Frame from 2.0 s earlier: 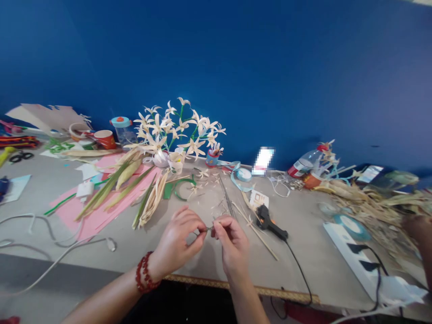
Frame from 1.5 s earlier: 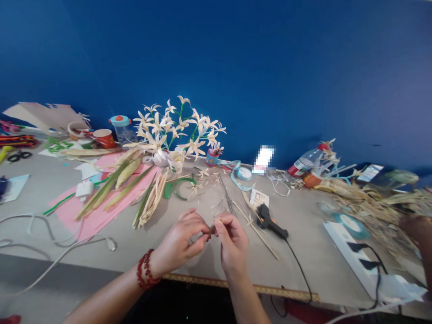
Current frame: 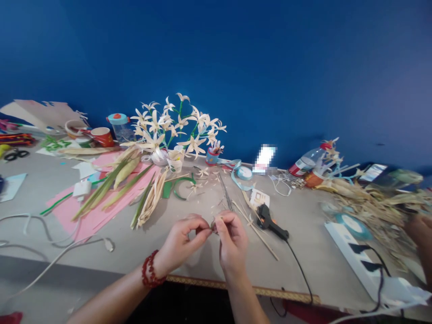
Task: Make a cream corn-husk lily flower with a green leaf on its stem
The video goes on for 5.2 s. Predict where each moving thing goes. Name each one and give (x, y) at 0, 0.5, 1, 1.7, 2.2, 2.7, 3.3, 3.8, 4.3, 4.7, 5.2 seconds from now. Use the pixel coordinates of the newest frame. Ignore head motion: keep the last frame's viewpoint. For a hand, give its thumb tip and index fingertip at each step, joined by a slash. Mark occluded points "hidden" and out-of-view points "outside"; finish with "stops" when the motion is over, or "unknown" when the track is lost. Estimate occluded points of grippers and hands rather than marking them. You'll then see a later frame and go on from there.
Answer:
thin green corn-husk strip: (212, 228) (208, 229) (207, 229) (206, 230) (205, 230) (204, 228) stops
left hand: (208, 229)/(206, 238) (204, 234)/(202, 246) (204, 229)/(205, 233) (201, 230)/(201, 233) (200, 230)/(203, 231) (198, 228)/(199, 231) (200, 231)/(203, 233) (199, 230)/(201, 232) (199, 229)/(201, 231) (199, 231)/(205, 231) (198, 226)/(201, 228)
right hand: (220, 218)/(219, 225) (217, 219)/(217, 225) (223, 227)/(224, 212) (210, 235)/(208, 238) (209, 232)/(207, 239) (210, 234)/(206, 230) (209, 233)/(207, 236) (209, 231)/(208, 239) (208, 232)/(205, 239) (208, 229)/(205, 237) (206, 230)/(201, 243)

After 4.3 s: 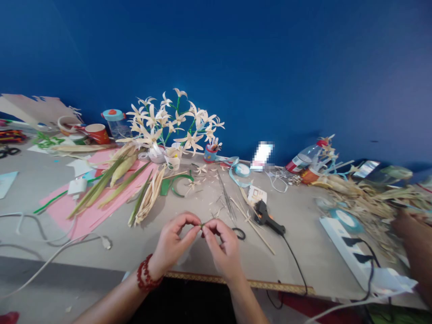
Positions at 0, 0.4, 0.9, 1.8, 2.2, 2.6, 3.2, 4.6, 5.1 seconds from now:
thin green corn-husk strip: (202, 226) (202, 226) (200, 225) (199, 227) (200, 231) (200, 232) stops
left hand: (198, 226)/(199, 227) (198, 227)/(203, 227) (196, 222)/(200, 225) (196, 231)/(198, 232) (199, 233)/(197, 237) (202, 237)/(196, 238) (199, 230)/(198, 234) (197, 231)/(196, 233) (196, 230)/(196, 234)
right hand: (206, 228)/(204, 235) (206, 225)/(203, 234) (204, 227)/(199, 239) (202, 226)/(202, 226) (201, 227)/(204, 227) (203, 231)/(203, 231) (207, 238)/(196, 234) (205, 232)/(202, 237) (203, 233)/(202, 236)

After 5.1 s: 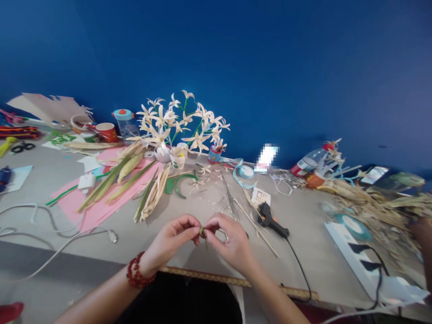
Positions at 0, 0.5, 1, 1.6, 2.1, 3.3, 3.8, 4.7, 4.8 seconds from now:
thin green corn-husk strip: (202, 231) (202, 233) (201, 230) (203, 231) (200, 232) (204, 237) (205, 237) (200, 243) (201, 241)
left hand: (201, 227)/(200, 231) (201, 231)/(200, 235) (196, 225)/(196, 231) (194, 232)/(196, 235) (191, 231)/(194, 233) (193, 235)/(196, 238) (193, 235)/(197, 233) (199, 233)/(190, 247) (200, 235)/(190, 248)
right hand: (207, 230)/(206, 233) (207, 235)/(206, 234) (212, 233)/(207, 226) (211, 233)/(204, 230) (213, 233)/(205, 233) (203, 239)/(202, 238) (202, 240)/(204, 238) (203, 246)/(204, 247) (201, 247)/(200, 241)

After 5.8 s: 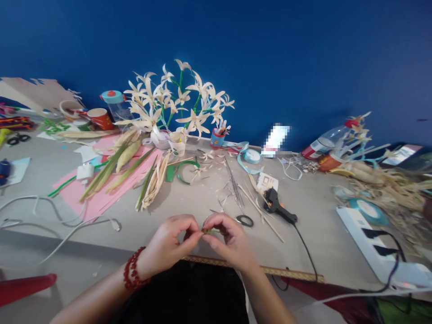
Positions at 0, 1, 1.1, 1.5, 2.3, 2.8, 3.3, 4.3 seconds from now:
left hand: (200, 230)/(193, 241) (199, 234)/(194, 244) (201, 236)/(198, 244) (200, 239)/(199, 247) (203, 228)/(201, 233) (201, 230)/(202, 234) (202, 231)/(201, 239) (201, 231)/(204, 234)
right hand: (205, 238)/(206, 232) (212, 237)/(208, 235) (207, 247)/(204, 227) (207, 242)/(208, 244) (211, 238)/(206, 229) (212, 231)/(211, 231) (213, 233)/(213, 233) (211, 234)/(208, 232)

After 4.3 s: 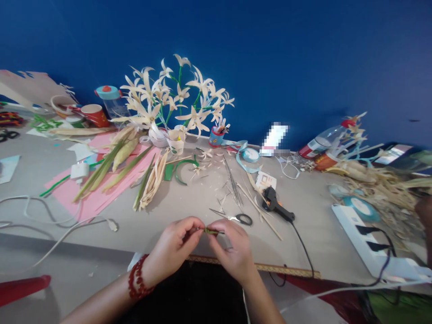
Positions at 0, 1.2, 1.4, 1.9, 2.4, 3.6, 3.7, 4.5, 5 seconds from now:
thin green corn-husk strip: (211, 231) (205, 238) (206, 237) (206, 240) (209, 245) (206, 226) stops
right hand: (211, 233)/(208, 232) (207, 233)/(210, 234) (207, 237)/(210, 232) (206, 235)/(206, 231) (210, 234)/(208, 224) (211, 230)/(208, 226) (212, 229)/(208, 226) (209, 228)/(206, 223) (209, 230)/(200, 225)

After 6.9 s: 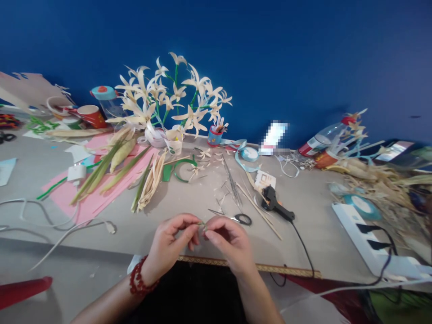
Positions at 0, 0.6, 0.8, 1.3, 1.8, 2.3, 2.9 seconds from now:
thin green corn-husk strip: (203, 226) (204, 224) (207, 227) (210, 232) (209, 230) (211, 227) (209, 224)
left hand: (197, 224)/(200, 225) (198, 232)/(206, 233) (198, 235)/(209, 234) (201, 234)/(209, 237) (198, 232)/(209, 233) (201, 232)/(210, 231) (204, 226)/(207, 230)
right hand: (208, 233)/(209, 235) (206, 229)/(211, 230) (206, 231)/(210, 223) (208, 236)/(213, 232) (212, 237)/(209, 228) (211, 229)/(212, 227) (208, 232)/(210, 221)

